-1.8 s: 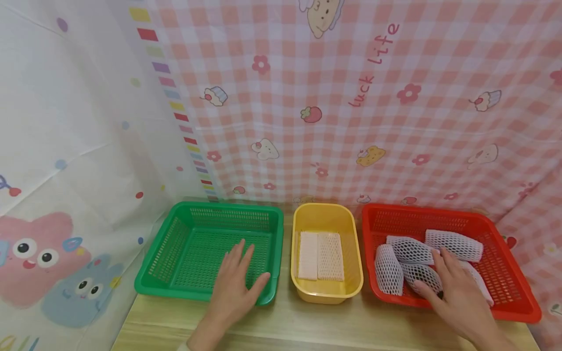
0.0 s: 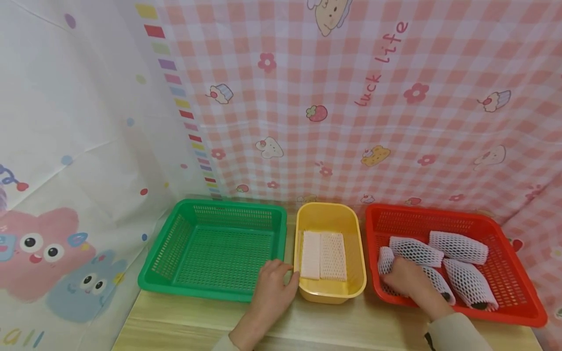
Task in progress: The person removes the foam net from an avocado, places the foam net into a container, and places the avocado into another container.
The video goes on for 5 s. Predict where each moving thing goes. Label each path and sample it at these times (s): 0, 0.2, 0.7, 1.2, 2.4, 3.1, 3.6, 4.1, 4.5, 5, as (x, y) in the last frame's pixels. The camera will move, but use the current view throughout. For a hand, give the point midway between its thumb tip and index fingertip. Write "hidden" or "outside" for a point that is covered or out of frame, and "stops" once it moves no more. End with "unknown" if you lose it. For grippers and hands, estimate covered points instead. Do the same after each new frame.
dark green avocado: (386, 265) (386, 266) (389, 264) (399, 260) (391, 292) (372, 319) (350, 334) (336, 334) stops
white foam net: (385, 260) (385, 260) (389, 259) (397, 255) (388, 286) (369, 316) (346, 330) (333, 331) (326, 332) (328, 332)
left hand: (294, 267) (294, 267) (294, 268) (294, 267) (294, 268) (291, 282) (296, 300) (302, 314) (302, 318) (305, 320)
right hand: (381, 271) (380, 270) (382, 263) (390, 252) (380, 282) (362, 312) (340, 325) (326, 327) (320, 327) (325, 326)

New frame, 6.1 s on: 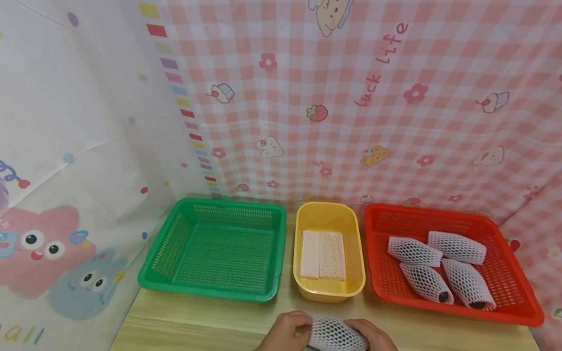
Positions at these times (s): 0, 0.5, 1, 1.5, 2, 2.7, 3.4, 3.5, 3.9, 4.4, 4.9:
dark green avocado: (335, 336) (332, 335) (327, 334) (323, 334) (320, 335) (312, 336) (305, 330) (304, 329) (296, 324) (280, 311) (262, 285)
white foam net: (336, 335) (334, 335) (333, 334) (335, 334) (334, 335) (336, 335) (346, 334) (348, 333) (354, 333) (361, 324) (366, 297)
left hand: (312, 322) (314, 322) (314, 322) (316, 324) (320, 327) (314, 328) (308, 324) (307, 323) (297, 317) (282, 306) (265, 279)
right hand: (338, 332) (337, 327) (338, 328) (340, 329) (340, 332) (341, 329) (352, 328) (354, 328) (360, 328) (368, 319) (372, 294)

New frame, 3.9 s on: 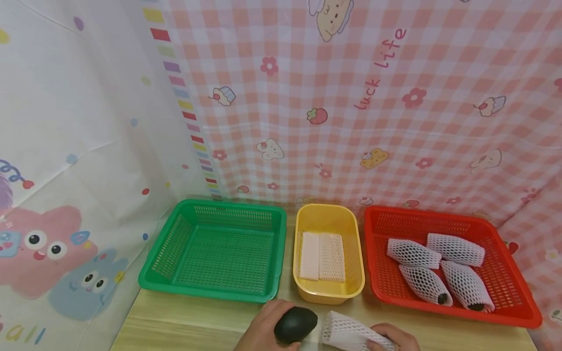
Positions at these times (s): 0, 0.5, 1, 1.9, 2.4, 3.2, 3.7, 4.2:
dark green avocado: (296, 325) (280, 312) (262, 286) (250, 264) (254, 262) (254, 263) (254, 266) (253, 269)
white foam net: (354, 334) (360, 325) (365, 298) (352, 249) (337, 241) (315, 251) stops
left hand: (297, 318) (282, 306) (265, 280) (253, 260) (255, 259) (254, 261) (253, 262) (252, 265)
right hand: (360, 329) (367, 320) (372, 295) (357, 250) (342, 243) (317, 249) (332, 248) (365, 251)

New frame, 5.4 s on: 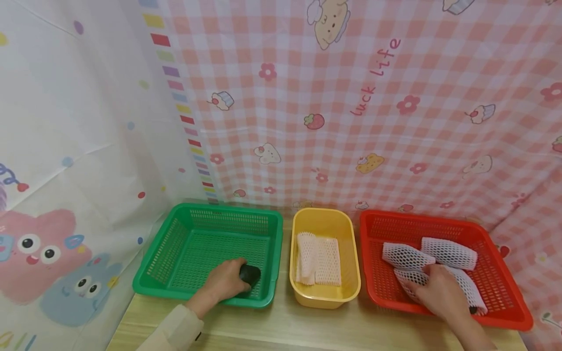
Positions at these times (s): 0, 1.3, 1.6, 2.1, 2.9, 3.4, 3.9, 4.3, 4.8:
dark green avocado: (415, 282) (415, 276) (417, 276) (424, 277) (433, 273) (433, 270) (420, 274) (406, 281) (384, 294)
white foam net: (411, 280) (411, 275) (413, 275) (420, 276) (428, 271) (428, 266) (415, 269) (401, 276) (380, 288)
avocado in white foam net: (408, 257) (405, 255) (403, 256) (399, 258) (395, 265) (397, 273) stops
left hand: (249, 270) (246, 269) (246, 265) (246, 262) (245, 253) (246, 249) (252, 249) (261, 256) (269, 264)
right hand: (406, 272) (406, 272) (406, 268) (413, 271) (423, 265) (422, 262) (407, 264) (393, 274) (372, 284)

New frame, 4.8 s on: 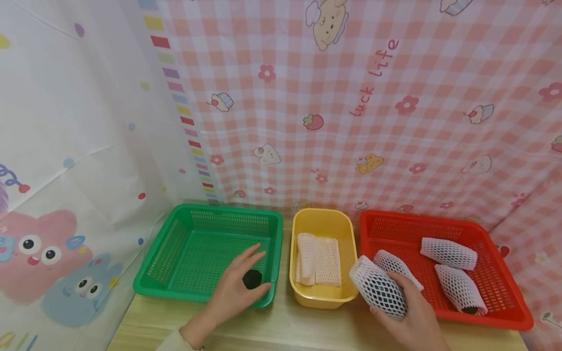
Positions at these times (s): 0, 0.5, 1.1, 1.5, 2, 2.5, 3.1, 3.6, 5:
dark green avocado: (384, 293) (369, 304) (351, 325) (338, 333) (327, 336) (327, 336) (333, 337) (333, 338) (316, 338)
white foam net: (379, 288) (364, 299) (345, 321) (333, 329) (323, 333) (323, 334) (329, 335) stops
left hand: (269, 265) (277, 276) (286, 293) (293, 311) (295, 318) (297, 321) (299, 325) (306, 327) (315, 331)
right hand: (372, 284) (358, 297) (341, 317) (332, 324) (322, 328) (321, 328) (331, 330) (335, 333) (336, 334)

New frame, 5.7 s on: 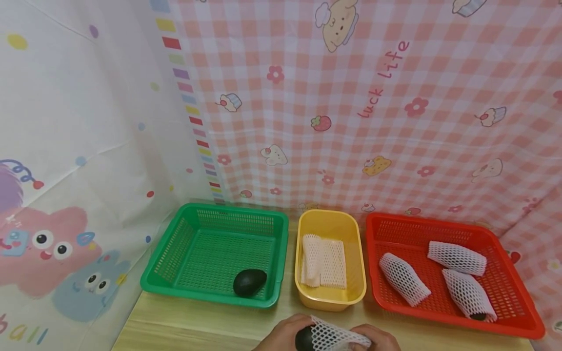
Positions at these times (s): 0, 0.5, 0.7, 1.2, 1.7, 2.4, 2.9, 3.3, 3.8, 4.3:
dark green avocado: (310, 339) (303, 335) (301, 334) (295, 331) (283, 319) (255, 283) (240, 268) (231, 261) stops
white foam net: (335, 335) (343, 336) (347, 335) (358, 335) (372, 328) (380, 293) (373, 267) (365, 256) (356, 247) (336, 252)
left hand: (313, 330) (309, 327) (305, 326) (295, 324) (283, 314) (257, 282) (243, 266) (235, 257) (230, 256) (230, 258)
right hand: (342, 332) (348, 330) (352, 330) (366, 329) (380, 322) (389, 294) (379, 269) (371, 256) (360, 251) (349, 249)

